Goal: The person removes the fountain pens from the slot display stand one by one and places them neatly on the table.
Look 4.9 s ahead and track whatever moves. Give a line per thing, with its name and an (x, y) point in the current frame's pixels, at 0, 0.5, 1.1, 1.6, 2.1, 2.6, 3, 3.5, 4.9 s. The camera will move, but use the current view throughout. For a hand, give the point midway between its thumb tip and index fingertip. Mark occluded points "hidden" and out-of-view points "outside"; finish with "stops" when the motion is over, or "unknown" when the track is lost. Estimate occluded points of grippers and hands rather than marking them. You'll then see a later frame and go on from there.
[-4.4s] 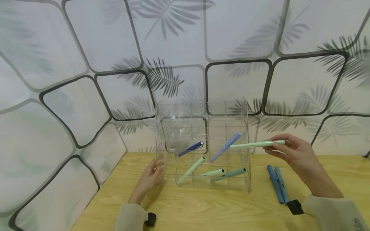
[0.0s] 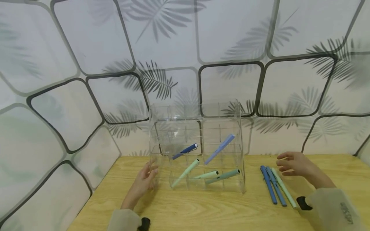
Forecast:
light periwinkle blue fountain pen: (220, 149) (220, 149) (220, 149) (220, 149) (220, 149) (220, 149) (220, 149) (221, 151) (228, 146)
right hand: (277, 160) (266, 148) (259, 140) (250, 138) (243, 137) (237, 137) (234, 138) (233, 143) (233, 143)

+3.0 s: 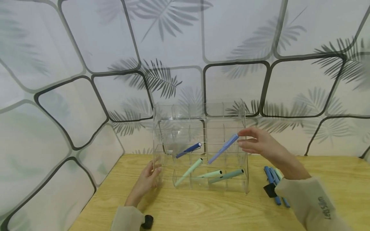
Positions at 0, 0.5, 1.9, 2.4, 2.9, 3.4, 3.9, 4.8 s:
light periwinkle blue fountain pen: (224, 148) (225, 150) (232, 146) (243, 142) (254, 142) (262, 142) (274, 145) (290, 159)
right hand: (238, 138) (237, 142) (237, 143) (251, 140) (262, 139) (268, 139) (279, 134) (283, 139)

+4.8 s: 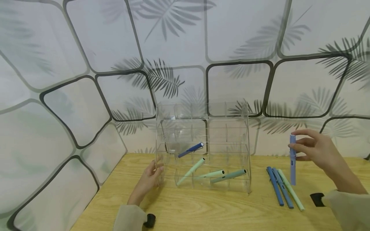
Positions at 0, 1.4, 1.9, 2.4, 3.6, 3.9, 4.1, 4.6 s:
light periwinkle blue fountain pen: (293, 159) (305, 186) (301, 190) (298, 193) stops
right hand: (286, 140) (294, 163) unknown

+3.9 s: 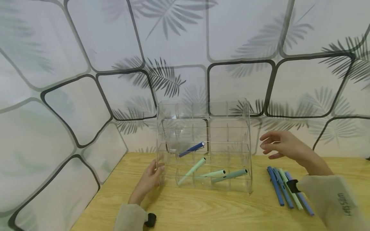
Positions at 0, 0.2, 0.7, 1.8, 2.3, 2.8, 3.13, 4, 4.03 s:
right hand: (260, 143) (253, 141) (247, 138) (221, 140) (212, 142) (205, 145) (202, 146) stops

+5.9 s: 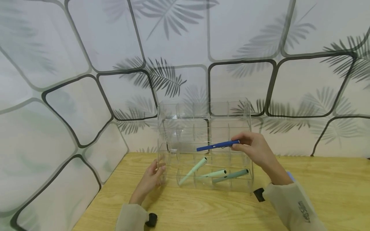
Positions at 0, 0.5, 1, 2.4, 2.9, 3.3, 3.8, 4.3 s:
dark blue fountain pen: (219, 146) (223, 146) (230, 146) (272, 147) (293, 151) (304, 156) (313, 172) (312, 170)
right hand: (231, 143) (236, 144) (245, 145) (288, 147) (312, 151) (323, 149) (312, 151) (311, 151)

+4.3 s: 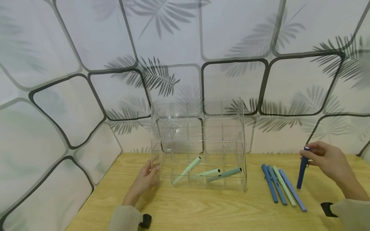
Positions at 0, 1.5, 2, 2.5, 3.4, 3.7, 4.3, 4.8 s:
dark blue fountain pen: (303, 167) hidden hidden (296, 189) stops

